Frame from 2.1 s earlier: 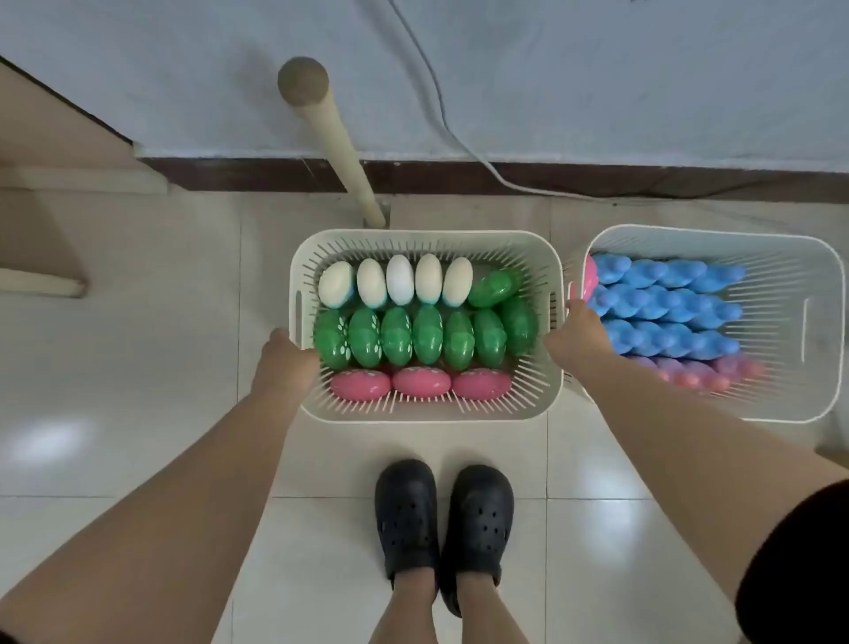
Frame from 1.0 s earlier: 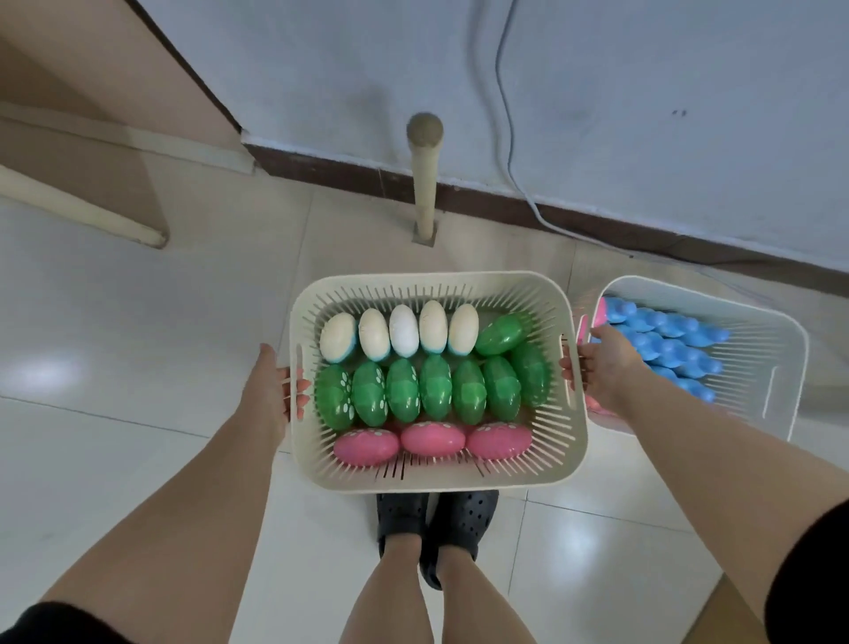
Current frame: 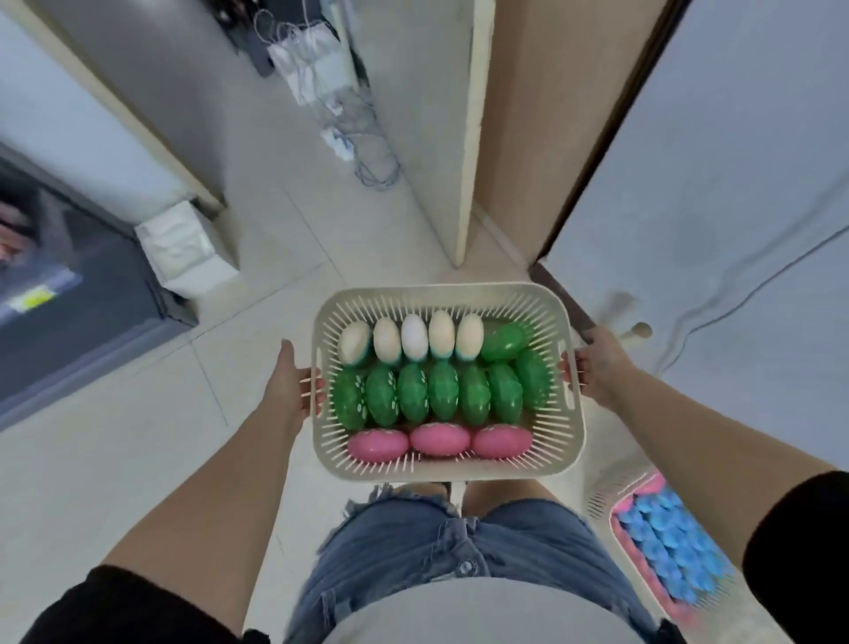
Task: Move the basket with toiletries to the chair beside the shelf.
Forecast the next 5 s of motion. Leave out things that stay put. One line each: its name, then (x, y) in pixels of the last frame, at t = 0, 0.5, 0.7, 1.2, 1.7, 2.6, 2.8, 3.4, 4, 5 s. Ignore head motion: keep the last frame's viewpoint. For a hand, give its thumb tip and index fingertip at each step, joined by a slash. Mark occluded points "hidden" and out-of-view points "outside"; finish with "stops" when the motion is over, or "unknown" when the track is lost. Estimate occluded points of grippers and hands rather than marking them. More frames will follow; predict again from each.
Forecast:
white basket of green, white and pink bottles: (447, 381) (320, 548) outside outside outside outside outside outside outside outside
left hand: (289, 339)/(325, 376) outside outside outside outside outside outside outside outside outside
right hand: (579, 334)/(564, 356) (384, 383)/(385, 414) (296, 450)/(306, 486) outside outside outside outside outside outside outside

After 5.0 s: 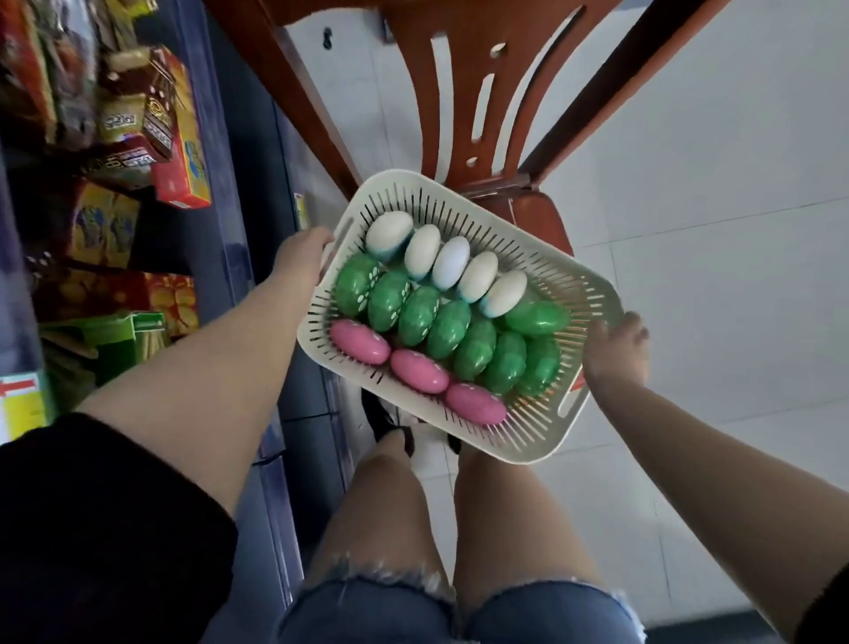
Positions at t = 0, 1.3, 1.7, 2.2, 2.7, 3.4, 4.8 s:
white basket of green, white and pink bottles: (454, 319) (444, 322) (433, 334) (426, 332) (423, 333) (397, 348) hidden
left hand: (331, 242)/(337, 246) (356, 364)/(306, 317) (324, 336)/(297, 281) (318, 309)/(308, 249) (321, 335)/(293, 277) (314, 327)/(288, 267) outside
right hand: (603, 324)/(612, 325) (539, 272)/(491, 211) (535, 317)/(515, 251) (528, 334)/(522, 263) (524, 331)/(518, 256) (499, 328)/(485, 253) outside

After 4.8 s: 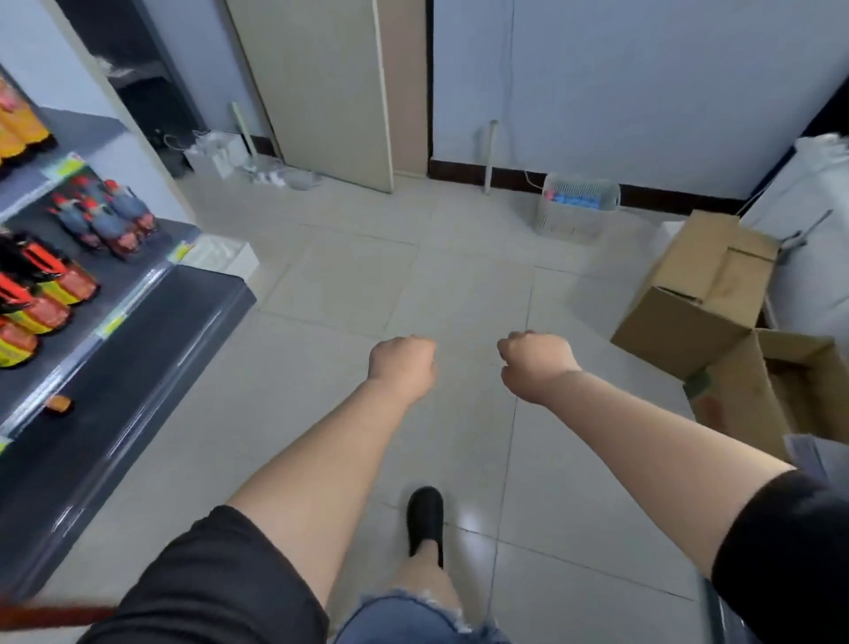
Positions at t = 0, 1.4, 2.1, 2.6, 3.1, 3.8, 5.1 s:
white basket of blue and pink bottles: (577, 207) (577, 207) (577, 207) (577, 207) (577, 207) (576, 203) (557, 122)
left hand: (422, 354)/(425, 353) (534, 85)/(533, 94) (572, 67)/(570, 76) (572, 96)/(572, 102) (558, 168)/(555, 170) (539, 182)/(546, 186) (506, 115)/(524, 117)
right hand: (514, 355)/(510, 352) (584, 98)/(583, 103) (623, 78)/(621, 83) (631, 107)/(629, 112) (611, 179)/(610, 181) (621, 193)/(613, 196) (588, 81)/(584, 90)

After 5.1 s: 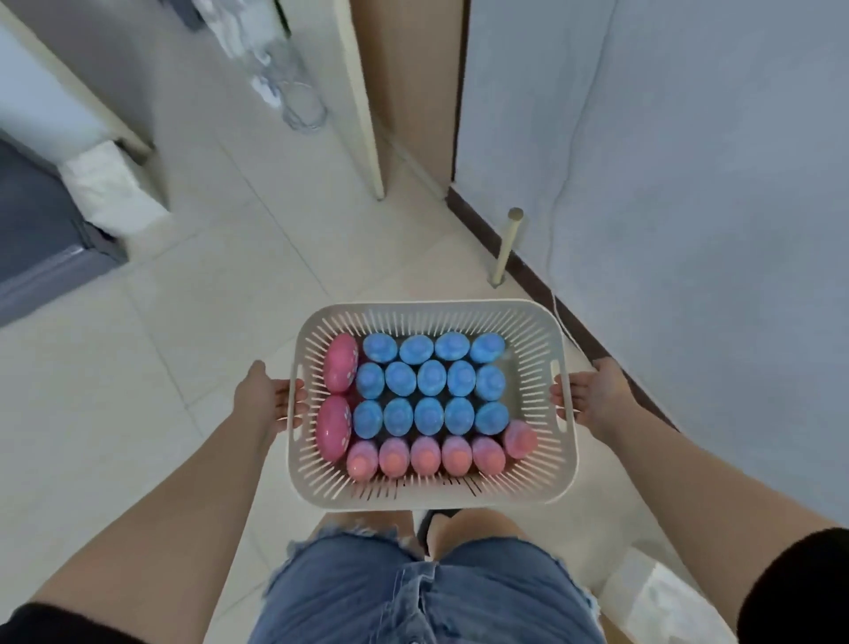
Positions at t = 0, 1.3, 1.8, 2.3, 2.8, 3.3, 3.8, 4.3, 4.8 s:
white basket of blue and pink bottles: (432, 404) outside outside outside outside outside outside outside outside
left hand: (264, 363)/(303, 388) outside outside outside outside outside outside outside outside
right hand: (588, 361)/(551, 381) outside outside outside outside outside outside outside outside

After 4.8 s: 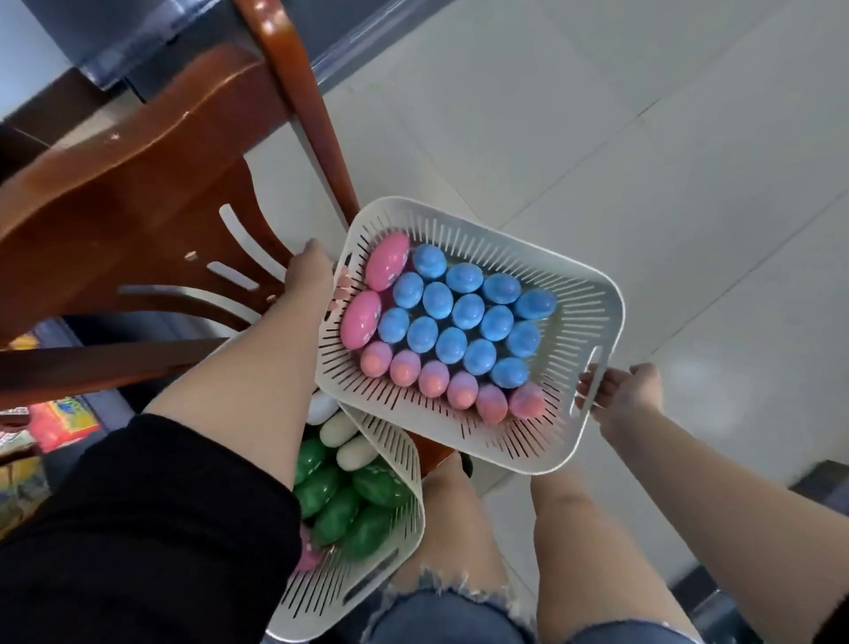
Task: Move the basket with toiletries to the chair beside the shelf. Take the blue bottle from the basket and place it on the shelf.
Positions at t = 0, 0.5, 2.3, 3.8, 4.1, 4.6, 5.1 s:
white basket of blue and pink bottles: (464, 336) (441, 337) (423, 362) (413, 383) stops
left hand: (314, 249)/(347, 268) (335, 231)/(354, 246) (399, 465)/(352, 423) outside/(223, 621) (177, 592)/(191, 569) (231, 418)/(217, 389) (262, 394)/(253, 369)
right hand: (621, 369)/(585, 368) (568, 421)/(539, 415) (519, 373)/(531, 342) (331, 512)/(313, 476) (273, 482)/(267, 452) (271, 383)/(273, 358) (268, 370)/(276, 343)

